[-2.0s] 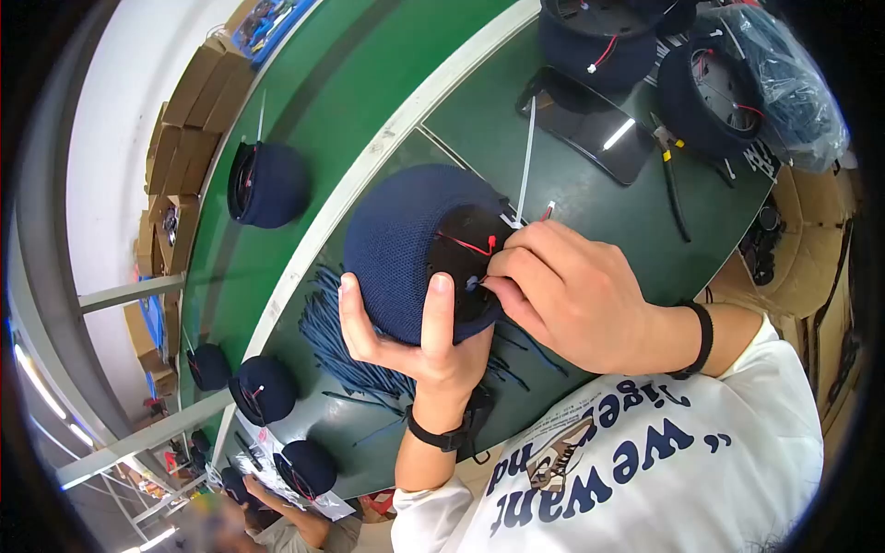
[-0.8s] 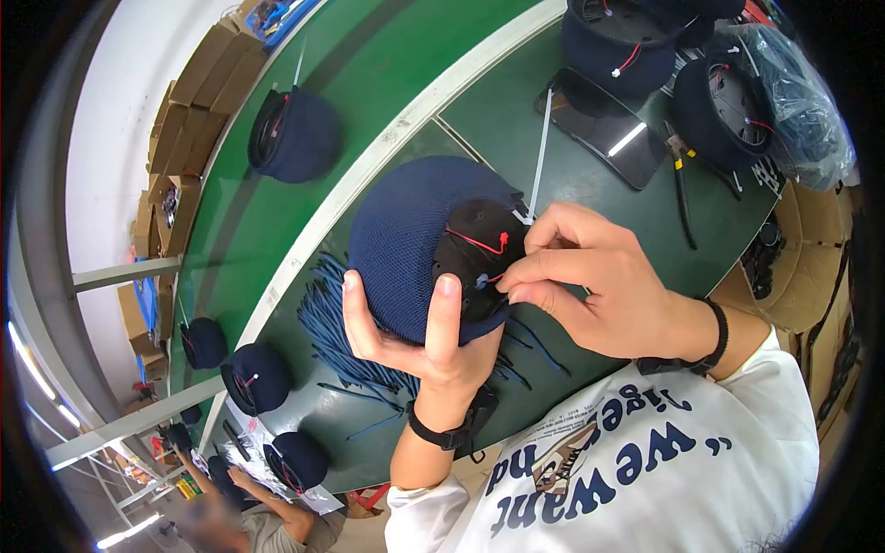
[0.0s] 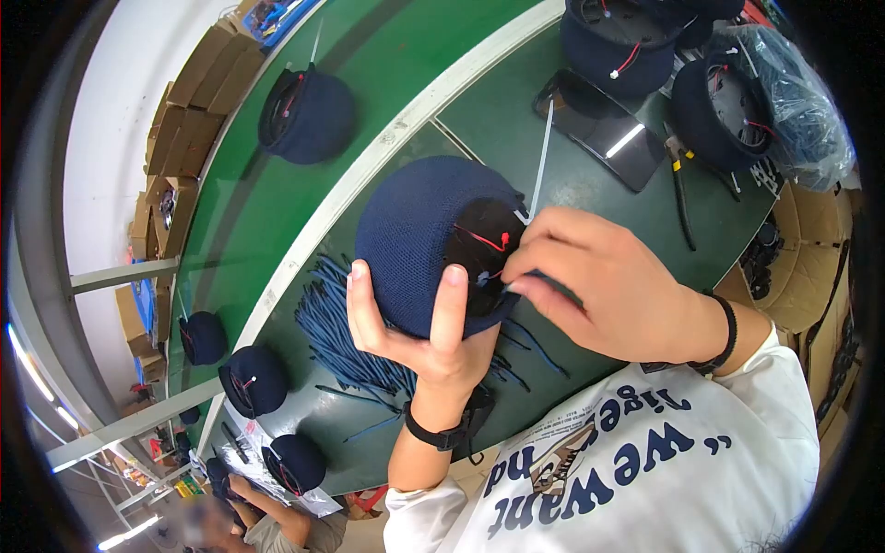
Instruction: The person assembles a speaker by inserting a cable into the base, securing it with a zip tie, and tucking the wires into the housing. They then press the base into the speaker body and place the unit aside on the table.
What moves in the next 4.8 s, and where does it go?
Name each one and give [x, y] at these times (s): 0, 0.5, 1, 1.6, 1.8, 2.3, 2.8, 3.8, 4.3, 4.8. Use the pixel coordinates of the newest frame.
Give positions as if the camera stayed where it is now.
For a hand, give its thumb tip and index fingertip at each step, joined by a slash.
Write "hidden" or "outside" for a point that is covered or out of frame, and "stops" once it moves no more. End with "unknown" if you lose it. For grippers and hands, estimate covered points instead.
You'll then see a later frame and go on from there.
navy fabric-covered speaker: [442, 246] [452, 224] [452, 224] [452, 224] [452, 224] [452, 224] [449, 244] [444, 249] [448, 248] [456, 245]
short blue cord: [542, 282] [555, 263] [523, 298] [511, 317] [519, 324] [555, 242] [516, 294] [545, 288] [541, 299] [542, 307]
left hand: [493, 273]/[447, 262] [518, 315]/[424, 235] [475, 307]/[491, 278] [477, 311]/[464, 307] [482, 308]/[465, 304] [492, 293]/[401, 206] [478, 290]/[462, 302] [474, 291]/[482, 297] [479, 288]/[475, 296] [488, 284]/[471, 299]
right hand: [527, 286]/[528, 276] [529, 202]/[504, 202] [545, 267]/[529, 248] [513, 314]/[486, 302] [508, 321]/[482, 308] [511, 257]/[495, 237] [519, 305]/[501, 294] [523, 295]/[507, 284] [523, 297]/[509, 288] [520, 307]/[514, 298]

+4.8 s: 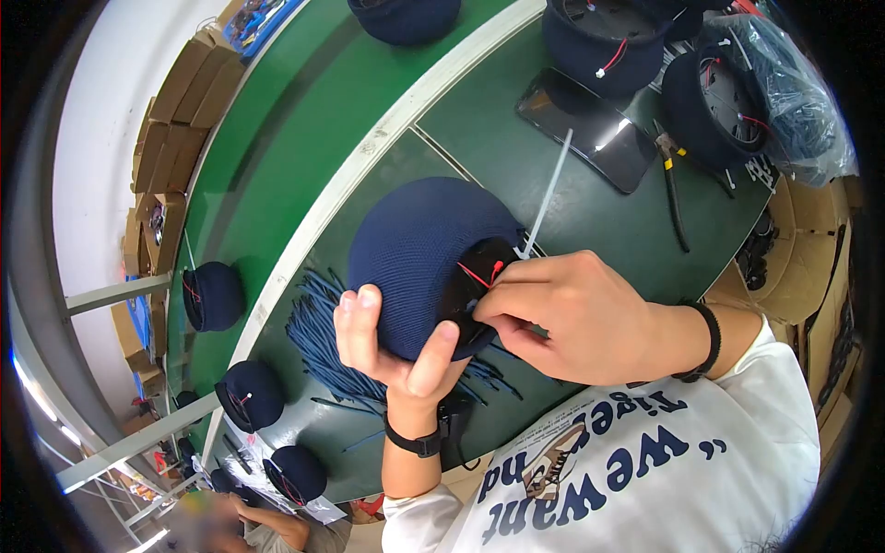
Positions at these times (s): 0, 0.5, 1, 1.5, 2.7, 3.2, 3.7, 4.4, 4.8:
navy fabric-covered speaker: [436, 265] [373, 261] [267, 150] [314, 34] stops
navy fabric-covered speaker: [404, 14] [404, 14] outside [445, 265] [456, 276] [435, 246] [423, 204] [422, 206] [428, 211]
short blue cord: [526, 328] [460, 326] [378, 144] outside stops
left hand: [472, 301]/[451, 323] [451, 284]/[360, 271] [311, 150]/[240, 165] [387, 220]/[386, 228] [542, 351]/[524, 310] [496, 283]/[510, 264] [479, 276]/[477, 271] [481, 270]/[477, 261] [466, 264]/[457, 263]
right hand: [504, 326]/[497, 318] [472, 325]/[451, 297] [441, 2]/outside [448, 314]/[449, 294] [523, 243]/[487, 219] [525, 243]/[506, 234] [510, 256]/[499, 232] [505, 269]/[496, 251] [567, 266]/[571, 254]

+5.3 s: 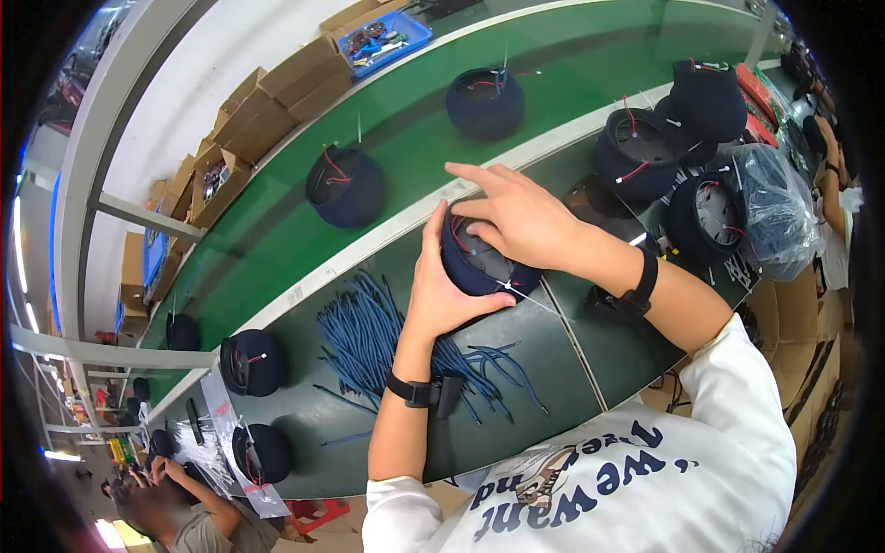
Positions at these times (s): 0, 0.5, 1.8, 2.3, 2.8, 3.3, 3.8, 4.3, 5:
short blue cord: hidden hidden hidden hidden hidden hidden hidden [445, 331] [506, 264]
left hand: [514, 304]/[441, 201] [511, 321]/[463, 205] [520, 322]/[519, 288] [508, 311]/[456, 245] [519, 318]/[459, 219] [515, 305]/[520, 286] [519, 302]/[521, 285] [449, 329]/[434, 335] [468, 286]/[476, 275]
right hand: [475, 228]/[465, 213] [534, 235]/[528, 180] [543, 343]/[558, 314] [592, 268]/[590, 275] [537, 318]/[523, 208] [551, 319]/[562, 311] [563, 295]/[576, 286] [520, 397]/[527, 389] [563, 231]/[540, 223]

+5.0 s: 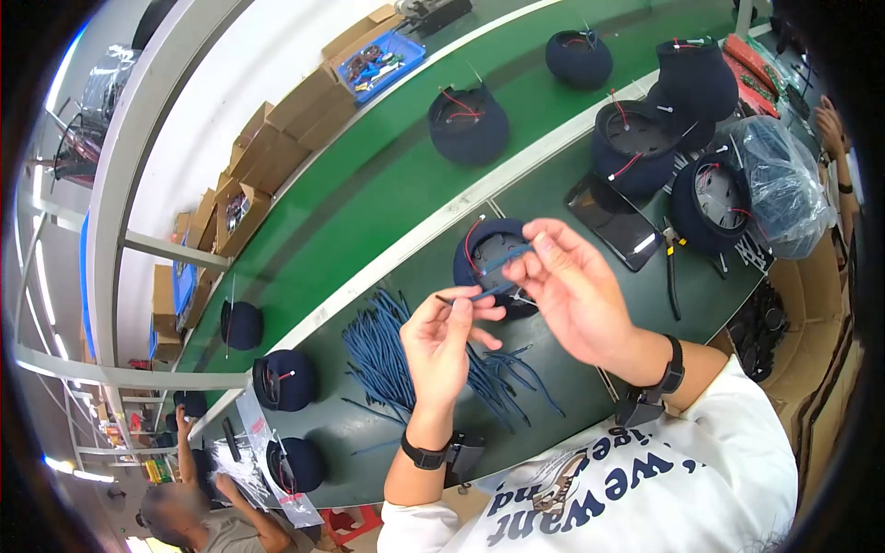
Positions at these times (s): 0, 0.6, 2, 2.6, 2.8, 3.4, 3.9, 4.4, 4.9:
navy fabric-covered speaker: [501, 265] [501, 265] [501, 265] [527, 282] [517, 270] [515, 268] [519, 263] [525, 256] [518, 250]
short blue cord: [498, 274] [506, 255] [557, 252] [592, 283] [583, 278] [584, 276] [579, 276] [584, 272] [578, 256]
left hand: [465, 297]/[474, 286] [485, 268]/[478, 246] [510, 304]/[473, 239] [531, 342]/[521, 258] [535, 324]/[510, 270] [531, 327]/[508, 275] [517, 307]/[513, 289] [518, 306]/[510, 290] [521, 315]/[499, 273]
right hand: [547, 237]/[525, 232] [519, 269]/[508, 260] [524, 273]/[518, 260] [569, 313]/[562, 301] [559, 318]/[553, 304] [546, 322]/[542, 309] [550, 321]/[542, 312] [543, 321]/[543, 308] [551, 324]/[545, 305]

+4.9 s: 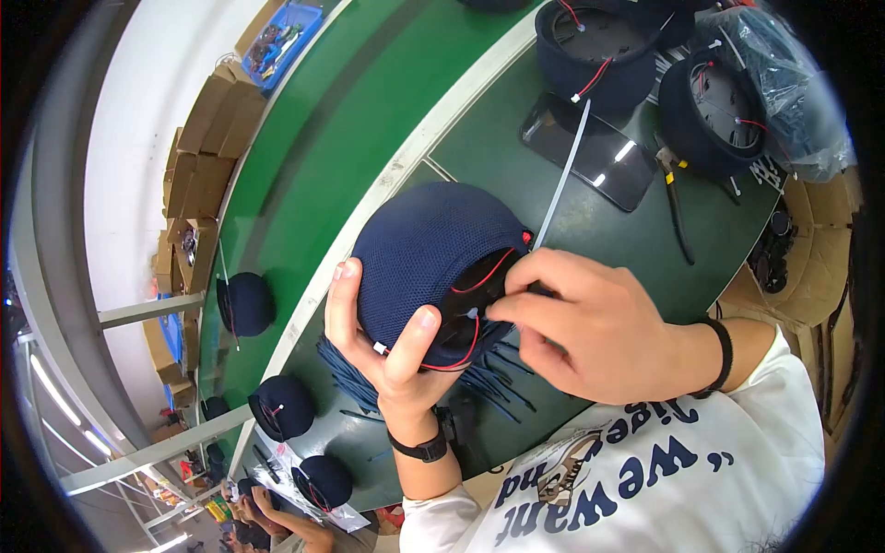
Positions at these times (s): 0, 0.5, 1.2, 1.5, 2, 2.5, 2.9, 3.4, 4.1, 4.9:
navy fabric-covered speaker: [440, 274] [357, 258] [248, 230] stops
navy fabric-covered speaker: [495, 4] [495, 4] [389, 77] [430, 287] [430, 272] [437, 251] [439, 251] [445, 254] [470, 262] [465, 258]
short blue cord: [534, 293] [419, 262] [290, 206] [253, 190] stops
left hand: [488, 312]/[426, 304] [435, 283]/[315, 230] [362, 268]/[268, 221] [440, 342]/[419, 307] [455, 357]/[447, 341] [468, 323]/[466, 315] [478, 317]/[476, 307] [469, 309]/[459, 303] [497, 323]/[420, 222] [502, 322]/[497, 313]
right hand: [525, 334]/[511, 314] [533, 175]/[506, 120] [462, 64]/[448, 59] [454, 234]/[445, 226] [488, 336]/[469, 320] [506, 296]/[475, 300] [499, 310]/[485, 304] [564, 317]/[571, 305] [523, 313]/[456, 209] [554, 334]/[553, 322]

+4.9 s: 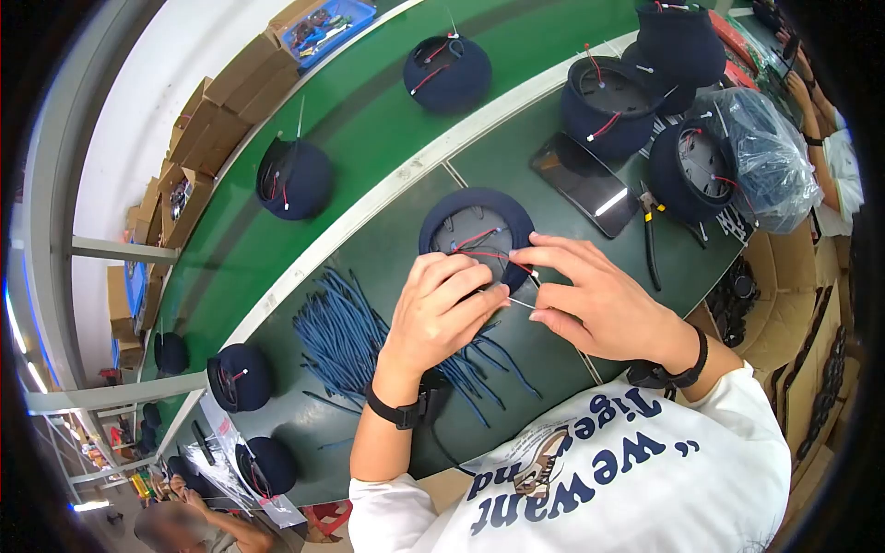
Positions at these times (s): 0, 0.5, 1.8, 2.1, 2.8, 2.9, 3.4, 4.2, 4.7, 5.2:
navy fabric-covered speaker: [477, 242] [477, 247] [476, 245] [476, 245] [476, 245] [476, 245] [476, 245] [495, 272] [484, 266] [482, 264]
short blue cord: hidden hidden [415, 313] [408, 345] [492, 251] [481, 248] [508, 253] [570, 287] [558, 320] [550, 307]
left hand: [497, 305]/[499, 292] [451, 260]/[432, 212] [423, 306]/[403, 310] [417, 323]/[408, 315] [440, 248]/[432, 229] [446, 255]/[438, 236] [462, 268]/[458, 247] [500, 338]/[473, 231] [492, 301]/[489, 288] [497, 302]/[484, 280]
right hand: [545, 317]/[546, 304] [510, 228]/[475, 189] [527, 435]/[538, 416] [456, 369]/[464, 396] [545, 190]/[518, 181] [498, 243]/[481, 219] [490, 262]/[482, 242] [549, 287]/[544, 282] [538, 314]/[541, 303] [522, 310]/[524, 303]

